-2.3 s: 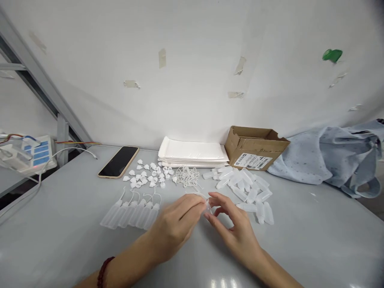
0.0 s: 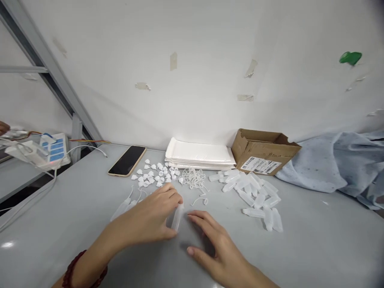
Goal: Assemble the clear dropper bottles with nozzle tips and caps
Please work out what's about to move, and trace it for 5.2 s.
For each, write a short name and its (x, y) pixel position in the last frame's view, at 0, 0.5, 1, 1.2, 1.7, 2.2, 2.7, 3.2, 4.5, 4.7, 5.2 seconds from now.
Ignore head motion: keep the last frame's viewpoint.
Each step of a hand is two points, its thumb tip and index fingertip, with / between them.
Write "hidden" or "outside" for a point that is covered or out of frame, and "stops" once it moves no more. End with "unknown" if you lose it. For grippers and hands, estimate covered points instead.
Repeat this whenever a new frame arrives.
clear dropper bottle: (177, 218) (168, 220) (167, 219) (166, 219) (164, 220) (166, 221) (168, 222) (165, 220) (166, 220) (165, 218) (175, 225)
nozzle tip with thin strap: (181, 202) (172, 207) hidden hidden hidden hidden hidden hidden (170, 208) (169, 207) (174, 208)
left hand: (168, 223)/(178, 216) (161, 225)/(169, 219) (160, 227)/(166, 218) (157, 228)/(164, 217) (156, 229)/(165, 216) (163, 229)/(167, 216) (161, 229)/(172, 217) (157, 227)/(170, 215) (160, 228)/(170, 215) (159, 227)/(170, 212) (165, 194)/(169, 194)
right hand: (190, 252)/(185, 219) (174, 252)/(172, 215) (176, 254)/(172, 217) (174, 261)/(170, 219) (167, 277)/(167, 222) (168, 274)/(166, 222) (170, 268)/(167, 228) (166, 272)/(163, 232) (168, 272)/(162, 232) (170, 272)/(163, 231) (177, 261)/(169, 235)

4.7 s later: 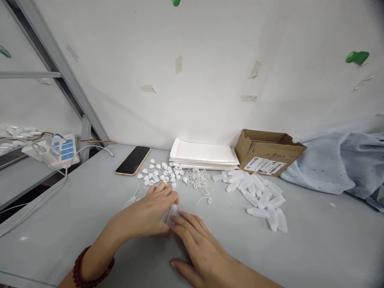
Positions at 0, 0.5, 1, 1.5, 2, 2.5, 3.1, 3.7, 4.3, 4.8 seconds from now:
clear dropper bottle: (171, 216) (180, 222) (180, 222) hidden hidden hidden hidden hidden hidden hidden
clear dropper bottle: (258, 213) (258, 213) (259, 213) (260, 214) (249, 208) (232, 215) (227, 215) (229, 211) (223, 216) (222, 220)
nozzle tip with thin strap: (204, 198) (204, 198) (204, 198) (210, 199) (218, 200) (222, 206) (221, 204) (227, 201) (224, 203) (220, 204)
left hand: (165, 224)/(175, 210) (171, 192)/(174, 192) (192, 193)/(194, 201) (212, 200)/(207, 208) (217, 200)/(221, 205) (216, 209)/(224, 214) (218, 212)/(225, 212) (222, 221)/(229, 210) (216, 219)/(224, 212) (220, 228)/(220, 215)
right hand: (176, 268)/(168, 229) (183, 257)/(175, 231) (244, 196)/(238, 192) (267, 218)/(250, 208) (254, 212)/(243, 208) (231, 218)/(225, 209) (228, 220)/(225, 202) (228, 215)/(225, 204) (219, 220)/(220, 205) (217, 221)/(213, 210)

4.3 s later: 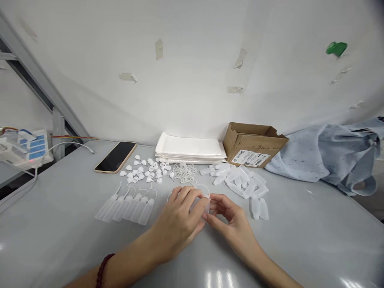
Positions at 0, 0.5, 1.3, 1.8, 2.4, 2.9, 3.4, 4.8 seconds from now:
clear dropper bottle: hidden hidden (170, 218) (164, 209) (161, 212) (166, 208) (170, 202) (156, 212)
nozzle tip with thin strap: hidden hidden hidden (168, 191) (164, 195) (168, 191) (171, 188) (158, 200)
clear dropper bottle: (205, 210) (206, 212) (203, 213) (193, 211) (171, 211) (176, 204) (176, 198) (164, 211)
nozzle tip with thin strap: (208, 196) (205, 197) (203, 198) (193, 197) (173, 198) (178, 191) (178, 184) (165, 199)
left hand: (201, 213)/(208, 205) (205, 221)/(205, 208) (164, 226)/(169, 224) (156, 218)/(169, 208) (158, 220)/(161, 214) (161, 218)/(175, 196) (168, 213)/(174, 191) (153, 222)/(160, 203)
right hand: (203, 213)/(205, 199) (201, 215)/(198, 204) (199, 216)/(199, 206) (191, 213)/(189, 204) (171, 212)/(170, 208) (176, 204)/(175, 200) (177, 193)/(175, 191) (166, 211)/(172, 218)

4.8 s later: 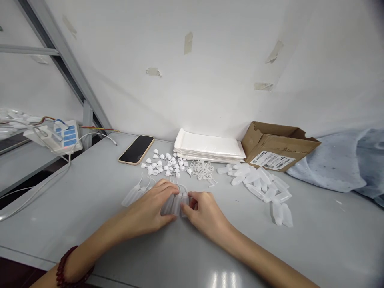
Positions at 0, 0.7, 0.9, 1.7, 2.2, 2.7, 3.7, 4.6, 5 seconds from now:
nozzle tip with thin strap: (179, 194) (179, 195) (179, 195) (179, 195) (179, 195) (178, 195) hidden (186, 196) hidden
clear dropper bottle: (185, 206) (183, 207) (183, 208) (183, 209) (181, 209) (182, 208) (182, 215) hidden hidden
clear dropper bottle: hidden hidden hidden hidden hidden hidden hidden (238, 180) (236, 197)
left hand: (173, 215)/(180, 197) (172, 217)/(180, 197) (172, 217)/(180, 199) (173, 220)/(182, 198) (174, 220)/(184, 197) (173, 221)/(183, 197) (203, 190)/(204, 190) (216, 196)/(217, 202) (221, 193)/(227, 196)
right hand: (186, 205)/(192, 213) (183, 205)/(185, 187) (183, 207)/(186, 188) (188, 202)/(187, 188) (185, 207)/(184, 188) (187, 206)/(186, 189) (251, 180)/(250, 179) (243, 185)/(231, 182) (233, 198)/(231, 185)

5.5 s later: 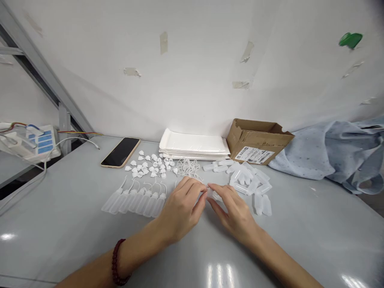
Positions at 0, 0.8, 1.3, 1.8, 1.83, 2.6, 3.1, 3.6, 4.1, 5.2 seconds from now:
clear dropper bottle: (215, 195) (213, 197) (212, 197) (210, 202) (210, 202) (209, 204) (204, 204) (179, 203) (176, 208) (173, 208)
nozzle tip with thin strap: (206, 189) (209, 189) (210, 188) (213, 188) (213, 188) (212, 190) (206, 190) (182, 190) (180, 194) (176, 194)
left hand: (203, 193)/(208, 196) (203, 195)/(210, 197) (203, 196)/(213, 193) (206, 210)/(217, 189) (208, 211)/(216, 189) (210, 211)/(215, 191) (201, 209)/(206, 196) (176, 211)/(185, 197) (172, 217)/(179, 206) (169, 215)/(175, 207)
right hand: (214, 198)/(207, 185) (211, 196)/(211, 187) (208, 197)/(214, 190) (207, 199)/(218, 191) (207, 199)/(218, 191) (205, 201)/(212, 191) (204, 200)/(208, 198) (190, 220)/(186, 197) (184, 234)/(180, 205) (178, 247)/(176, 210)

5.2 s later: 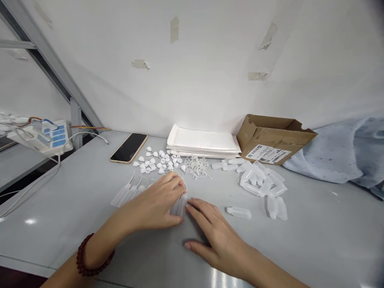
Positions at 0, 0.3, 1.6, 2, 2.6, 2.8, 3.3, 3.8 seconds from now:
clear dropper bottle: (239, 212) (239, 212) (239, 212) (239, 212) (239, 212) (239, 212) (240, 211) (238, 201)
left hand: (178, 214)/(184, 206) (178, 216)/(185, 202) (181, 220)/(185, 203) (179, 221)/(183, 203) (184, 218)/(185, 201) (183, 194)/(187, 190) (192, 173)/(191, 176) (190, 165)/(191, 172)
right hand: (187, 247)/(184, 209) (187, 246)/(185, 208) (224, 197)/(220, 182) (225, 197)/(221, 182) (231, 200)/(228, 186) (235, 208)/(230, 194) (244, 213)/(235, 204) (236, 203)/(232, 199)

